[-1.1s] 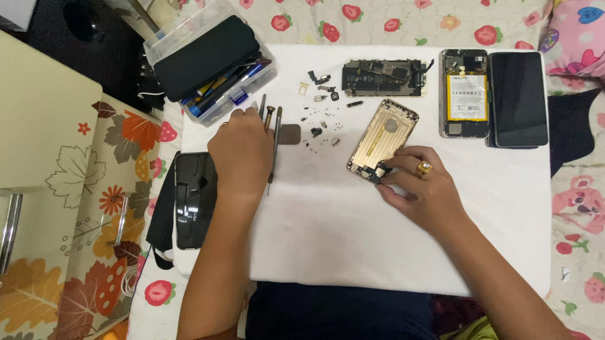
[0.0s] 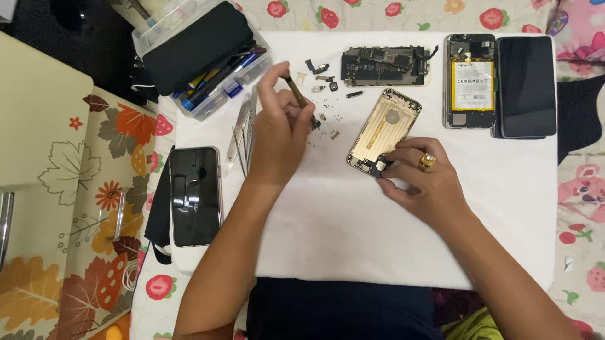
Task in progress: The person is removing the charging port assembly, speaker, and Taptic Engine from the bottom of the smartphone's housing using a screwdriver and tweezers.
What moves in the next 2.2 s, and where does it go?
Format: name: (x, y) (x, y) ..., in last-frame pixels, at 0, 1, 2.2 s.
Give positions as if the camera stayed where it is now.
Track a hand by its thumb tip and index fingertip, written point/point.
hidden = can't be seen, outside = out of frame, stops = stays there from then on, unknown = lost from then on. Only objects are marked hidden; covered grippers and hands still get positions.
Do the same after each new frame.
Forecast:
brass-handled precision screwdriver: (300, 97) (276, 90) (290, 99)
left hand: (308, 110)/(286, 73) (289, 103)/(257, 61) (301, 110)/(275, 73)

